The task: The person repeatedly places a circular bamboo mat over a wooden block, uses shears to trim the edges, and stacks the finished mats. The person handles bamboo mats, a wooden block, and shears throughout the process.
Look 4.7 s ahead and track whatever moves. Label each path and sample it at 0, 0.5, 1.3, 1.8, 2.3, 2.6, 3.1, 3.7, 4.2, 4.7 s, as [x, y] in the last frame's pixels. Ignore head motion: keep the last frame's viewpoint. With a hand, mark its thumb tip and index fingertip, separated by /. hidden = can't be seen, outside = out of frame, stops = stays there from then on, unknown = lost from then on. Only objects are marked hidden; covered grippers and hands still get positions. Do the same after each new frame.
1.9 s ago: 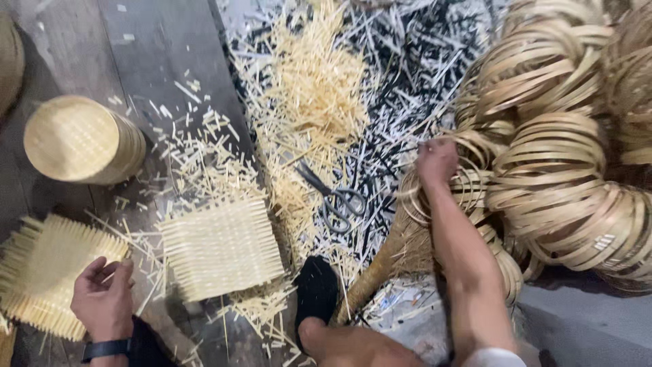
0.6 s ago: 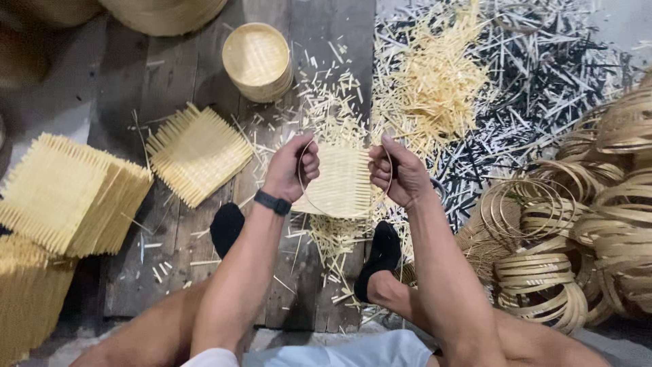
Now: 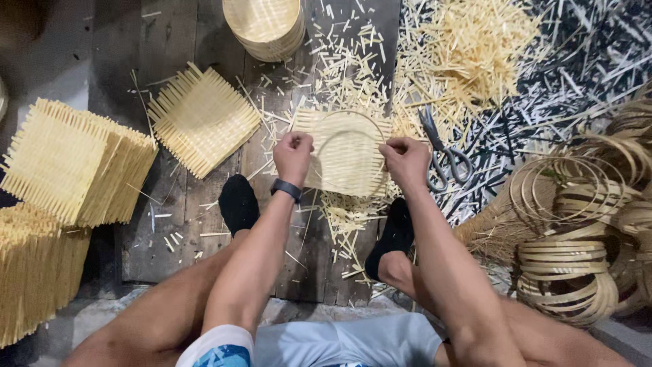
left hand: [309, 136]/[308, 136] [308, 150]/[302, 144] [306, 151]/[301, 145] [306, 153]/[302, 146] [339, 117]/[340, 110] [336, 113]/[336, 112] [338, 111]/[335, 117] [336, 125]/[332, 127] [324, 119]/[307, 98] [313, 146]/[309, 149]
right hand: [381, 147]/[385, 146] [376, 147]/[380, 142] [372, 146]/[375, 142] [374, 149]/[379, 145] [343, 183]/[347, 182] [339, 185]/[338, 196] [337, 184]/[341, 195] [341, 118]/[342, 114] [327, 108]/[334, 113] [319, 129]/[339, 128]

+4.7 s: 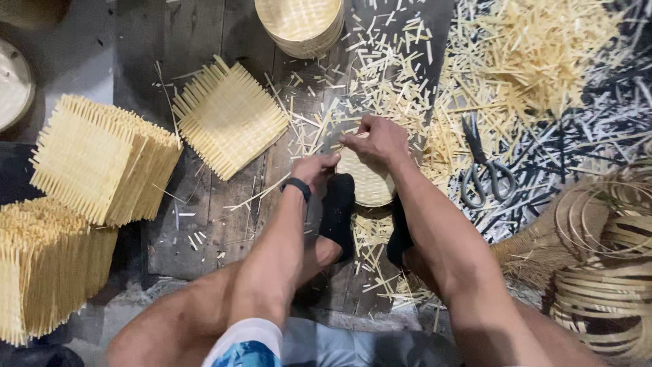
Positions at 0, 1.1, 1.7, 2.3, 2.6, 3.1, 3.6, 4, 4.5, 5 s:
woven bamboo mat: [367, 171] [373, 184] [390, 177] [389, 155] [387, 157] [388, 166] [389, 168] [387, 164] [389, 169] [382, 167]
round wooden block: hidden [361, 192] [380, 178] [380, 159] [380, 161] [383, 168] [383, 171] [381, 168] [382, 173] [375, 170]
metal shears: [482, 164] [482, 164] [482, 164] [461, 197] [426, 174] [437, 172] [434, 171] [432, 165] [425, 163] [418, 158]
left hand: [337, 158]/[333, 158] [306, 192]/[307, 183] [372, 179]/[350, 154] [404, 175]/[366, 143] [401, 179]/[371, 143] [394, 193]/[386, 147] [405, 196]/[391, 146] [398, 188]/[381, 144] [385, 198]/[400, 151] [393, 189]/[378, 146]
right hand: [343, 143]/[366, 141] [345, 209]/[341, 167] [393, 175]/[402, 153] [452, 214]/[463, 210] [432, 185]/[452, 186] [445, 185]/[458, 184] [434, 182]/[460, 175] [439, 174]/[457, 170] [433, 175]/[456, 170] [430, 172]/[452, 166]

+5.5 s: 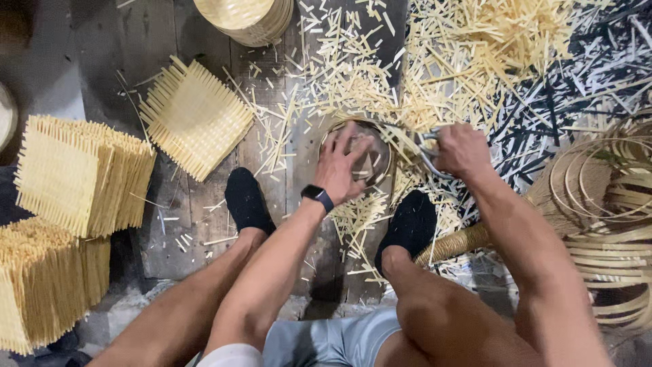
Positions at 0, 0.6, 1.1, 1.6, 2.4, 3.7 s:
thin bamboo ring: hidden hidden hidden hidden [376, 168] [371, 148]
woven bamboo mat: [358, 151] [362, 154] [366, 156] hidden hidden [369, 143]
round wooden block: [360, 155] [364, 156] [367, 159] [371, 167] stops
metal shears: [418, 143] [414, 137] [411, 138] [491, 123] [490, 135] [490, 135]
left hand: [367, 184]/[366, 135] [372, 174]/[355, 127] [371, 181]/[379, 137] [368, 148]/[361, 114] [360, 140]/[359, 132] [350, 158]/[349, 147]
right hand: [427, 146]/[444, 137] [424, 152]/[451, 144] [423, 148]/[445, 141] [485, 142]/[516, 143] [403, 153]/[405, 152] [375, 166]/[382, 160]

